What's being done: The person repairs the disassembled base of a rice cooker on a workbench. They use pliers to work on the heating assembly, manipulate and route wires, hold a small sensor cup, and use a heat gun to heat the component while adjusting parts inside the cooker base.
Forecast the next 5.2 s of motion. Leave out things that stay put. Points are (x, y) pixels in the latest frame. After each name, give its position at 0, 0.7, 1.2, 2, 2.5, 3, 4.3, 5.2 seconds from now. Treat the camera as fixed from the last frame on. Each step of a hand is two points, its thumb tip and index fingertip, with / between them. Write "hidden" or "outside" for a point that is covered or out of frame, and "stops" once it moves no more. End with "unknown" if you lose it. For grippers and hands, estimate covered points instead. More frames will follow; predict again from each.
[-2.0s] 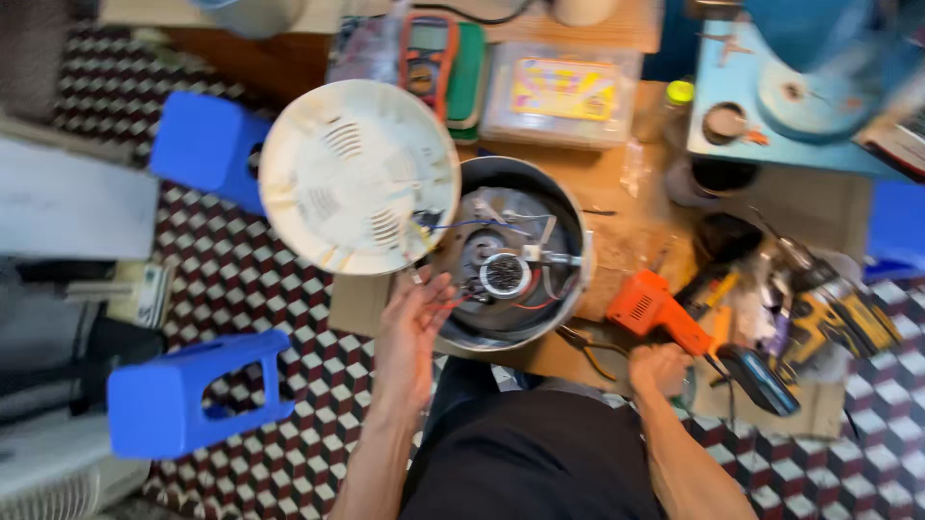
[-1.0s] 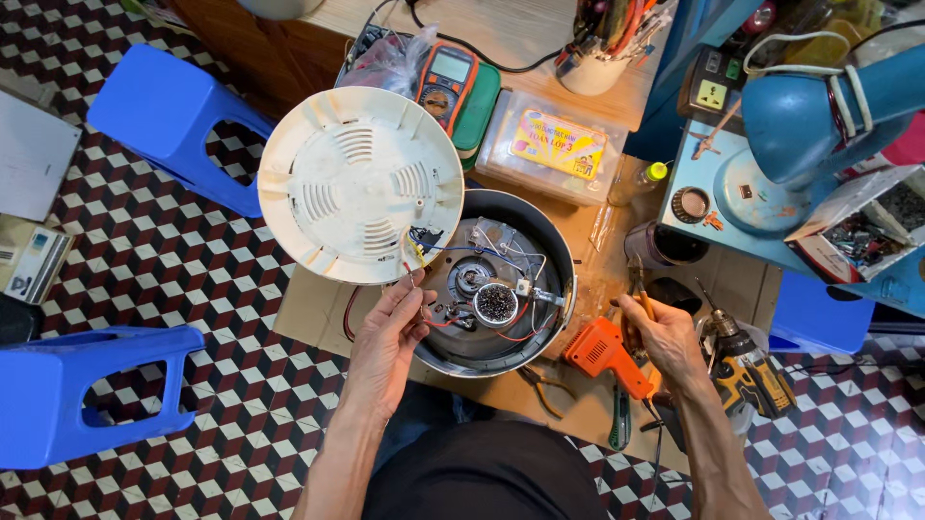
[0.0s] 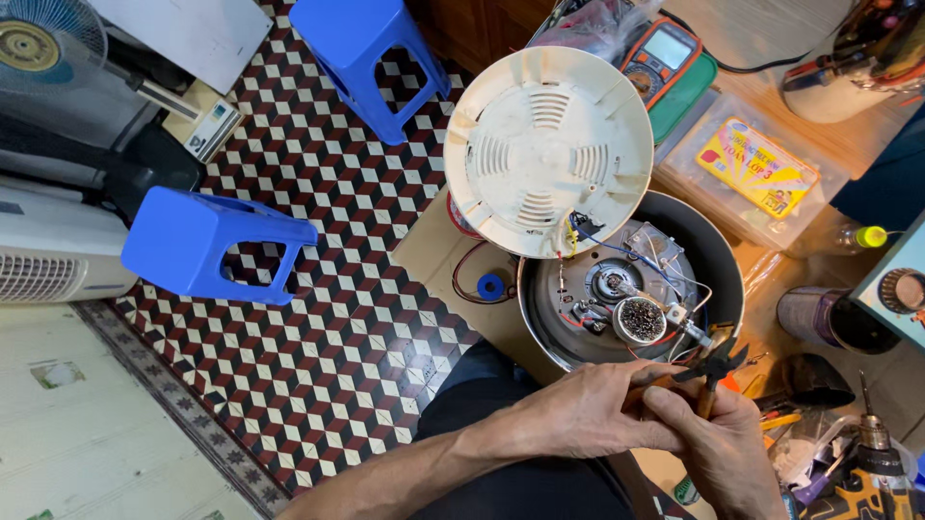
orange-handled cutting pliers: (708, 376) (662, 313) (628, 264) (622, 260) (622, 264) (628, 267) stops
wire with white insulating sleeve: (561, 248) (559, 226) (570, 213) (569, 211) (571, 215) (576, 217) (579, 220) (580, 223)
left hand: (681, 451)/(690, 377) (563, 281)/(573, 266) (583, 261)/(592, 244) (585, 261)/(592, 243) (587, 264)/(592, 250) (589, 266)/(598, 250) (593, 268)/(600, 254) (592, 275)/(603, 265)
right hand: (659, 398)/(646, 389) (637, 322)/(662, 319) (625, 277)/(645, 257) (617, 277)/(635, 251) (618, 280)/(638, 258) (623, 281)/(640, 256) (627, 282)/(647, 268) (640, 286)/(652, 273)

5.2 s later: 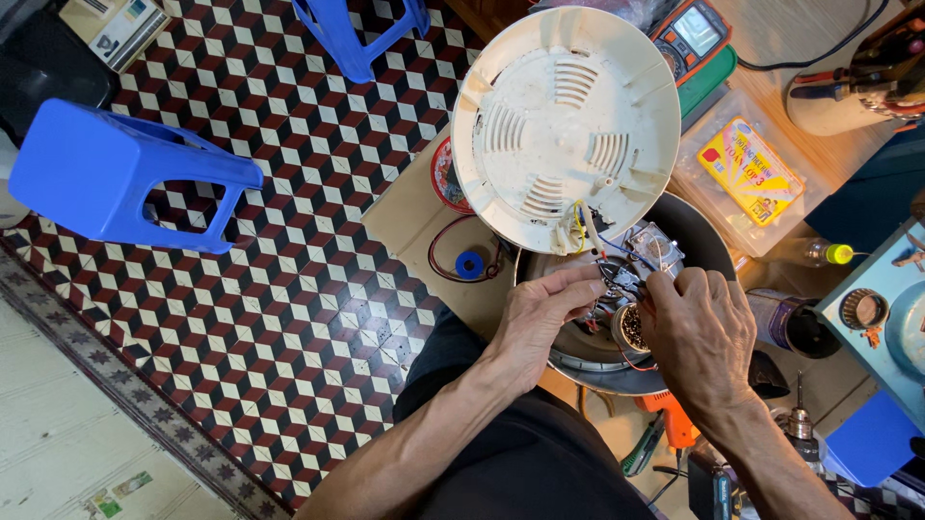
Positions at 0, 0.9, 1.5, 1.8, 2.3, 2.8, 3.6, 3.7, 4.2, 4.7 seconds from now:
orange-handled cutting pliers: (633, 286) (631, 266) (615, 265) (641, 292) (676, 362) (673, 321) (666, 345) stops
wire with white insulating sleeve: (591, 231) (598, 249) (592, 247) (593, 251) (623, 283) (620, 279) (573, 232) (556, 212) (512, 180) (506, 175)
thin red wire: hidden hidden hidden hidden (679, 407) (679, 407) (588, 281) (580, 268) (553, 235) (542, 230)
left hand: (597, 289)/(606, 277) (614, 274)/(624, 278) (605, 264)/(627, 275) (603, 270)/(626, 281) (622, 306)/(625, 300) (618, 317)/(617, 296) (582, 261)/(592, 264) (551, 242)/(558, 241) (526, 207)/(545, 192) (515, 201)/(528, 194)
right hand: (640, 303)/(657, 293) (650, 308)/(665, 304) (647, 307)/(662, 305) (686, 332)/(706, 335) (726, 398)/(708, 406) (699, 341)/(692, 347) (590, 293)/(604, 281) (585, 281)/(594, 271) (551, 241)/(558, 236) (540, 236)/(548, 232)

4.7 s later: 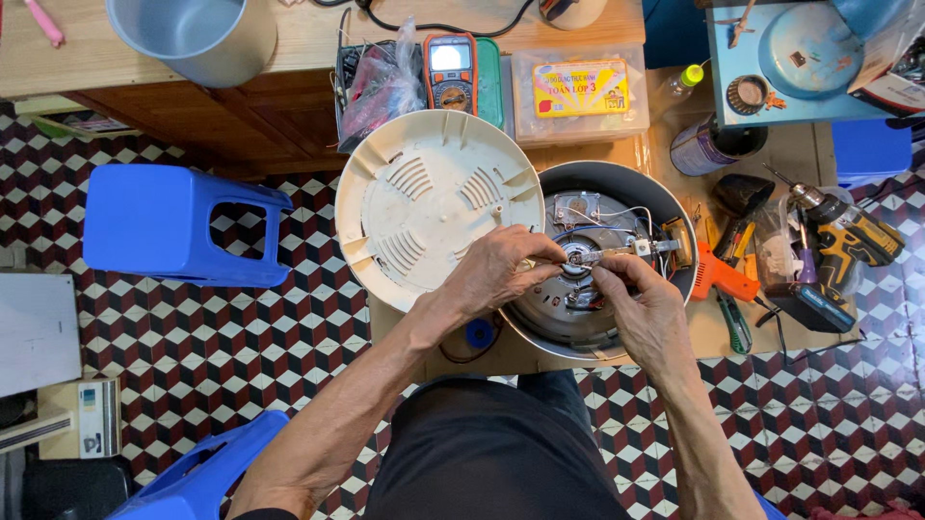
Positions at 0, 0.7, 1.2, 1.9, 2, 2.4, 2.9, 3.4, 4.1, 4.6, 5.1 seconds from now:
wire with white insulating sleeve: (532, 263) (525, 257) (521, 261) (519, 268) (517, 269) (517, 269) (514, 267) (516, 275) (509, 265) (515, 267) (525, 264)
thin red wire: (585, 266) hidden hidden hidden hidden hidden (575, 283) (586, 294) (581, 291) stops
left hand: (558, 273)/(561, 259) (548, 266)/(556, 254) (540, 277)/(550, 266) (539, 288)/(546, 273) (540, 285)/(547, 273) (537, 284)/(546, 273) (535, 281)/(543, 268) (540, 289)/(546, 277) (495, 272)/(502, 241) (499, 273)/(504, 261) (506, 273)/(516, 256)
right hand: (598, 277)/(595, 266) (567, 274)/(570, 258) (565, 279)/(563, 265) (560, 284)/(560, 269) (560, 285)/(559, 272) (558, 285)/(555, 272) (581, 299)/(588, 268) (601, 305)/(605, 290) (594, 301)/(602, 287) stops

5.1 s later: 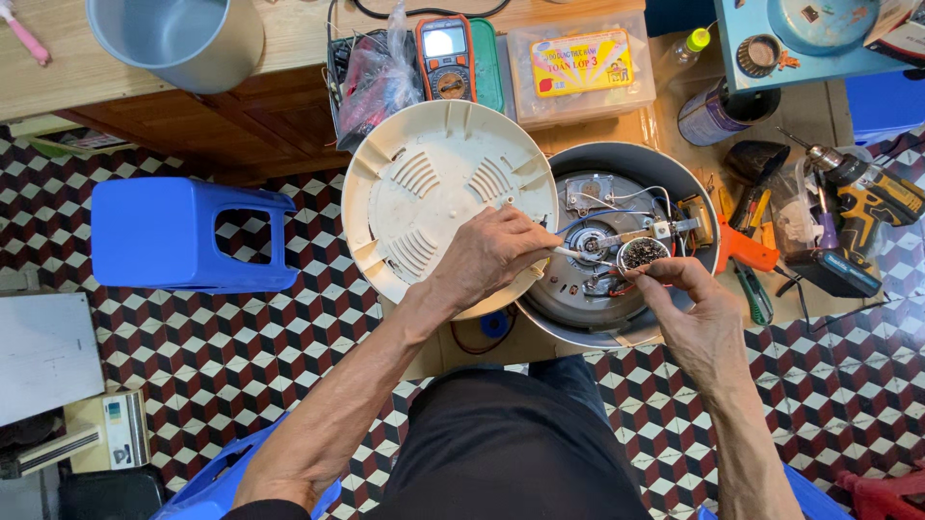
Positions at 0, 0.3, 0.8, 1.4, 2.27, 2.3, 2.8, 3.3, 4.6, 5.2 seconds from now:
wire with white insulating sleeve: (567, 251) (565, 260) (580, 255) (591, 252) (619, 267) (617, 266) (602, 265) (607, 262) stops
left hand: (547, 262)/(557, 244) (548, 267)/(552, 254) (562, 263)/(572, 250) (576, 257)/(587, 244) (605, 271)/(614, 260) (604, 271)/(613, 259) (589, 269)/(597, 256) (596, 268)/(604, 256) (595, 261)/(596, 260) (608, 271)/(607, 261)
right hand: (641, 283)/(645, 272) (640, 283)/(643, 272) (641, 285)/(643, 273) (637, 284)/(638, 269) (638, 284)/(638, 269) (636, 285)/(637, 270) (625, 283)/(623, 270) (632, 285)/(632, 271) stops

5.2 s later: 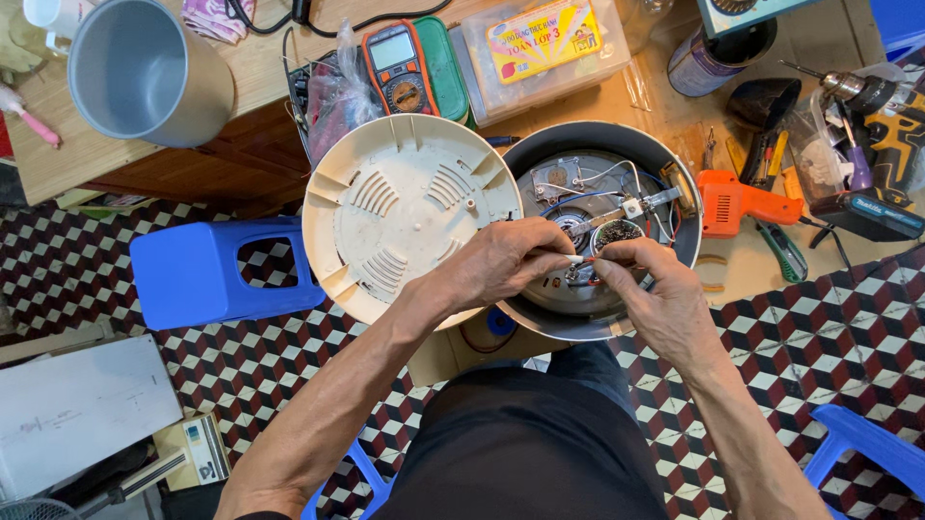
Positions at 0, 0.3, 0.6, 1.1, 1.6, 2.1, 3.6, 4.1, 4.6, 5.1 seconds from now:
wire with white insulating sleeve: (572, 259) (570, 258) (572, 257) (571, 264) (566, 260) (572, 260) (538, 247) (536, 241) (539, 241) (547, 242)
left hand: (566, 266)/(566, 255) (564, 266)/(566, 253) (565, 263)/(566, 250) (571, 270)/(570, 258) (564, 266)/(564, 254) (568, 265)/(568, 254) (495, 253)/(500, 242) (495, 247)/(506, 238) (493, 245)/(501, 240) (503, 246)/(510, 238)

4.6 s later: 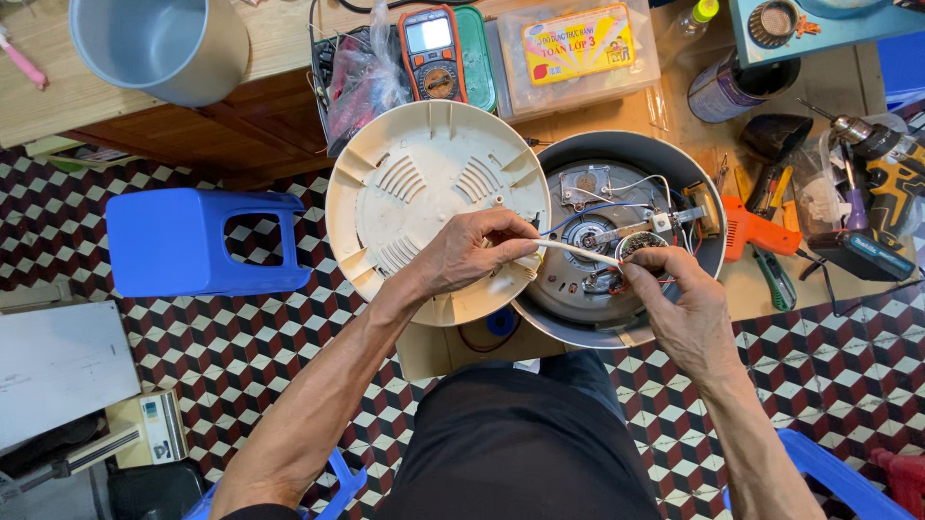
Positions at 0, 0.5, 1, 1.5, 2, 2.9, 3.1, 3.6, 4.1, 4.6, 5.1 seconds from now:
wire with white insulating sleeve: (577, 250) (583, 252) (583, 253) (592, 262) (591, 263) (588, 265) (589, 266) (564, 257) (564, 262) (577, 270) (598, 281)
thin red wire: (622, 272) (626, 272) (625, 273) (624, 279) hidden hidden hidden hidden (604, 295) (618, 295) (615, 289)
left hand: (531, 249)/(537, 245) (539, 251)/(545, 244) (537, 253)/(544, 248) (571, 270)/(576, 251) (577, 272)/(580, 258) (573, 274)/(576, 258) (573, 276)/(579, 259) (536, 270)/(540, 252) (534, 269)/(540, 255) (536, 277)/(536, 255) (593, 292)/(595, 276)
right hand: (628, 276)/(630, 264) (633, 277)/(632, 264) (631, 277)/(632, 266) (628, 279)/(628, 267) (599, 277)/(605, 256) (588, 277)/(597, 258) (589, 278)/(597, 259) (584, 275)/(594, 256) (605, 288)/(618, 248) (629, 301)/(631, 285) (624, 294)/(626, 278)

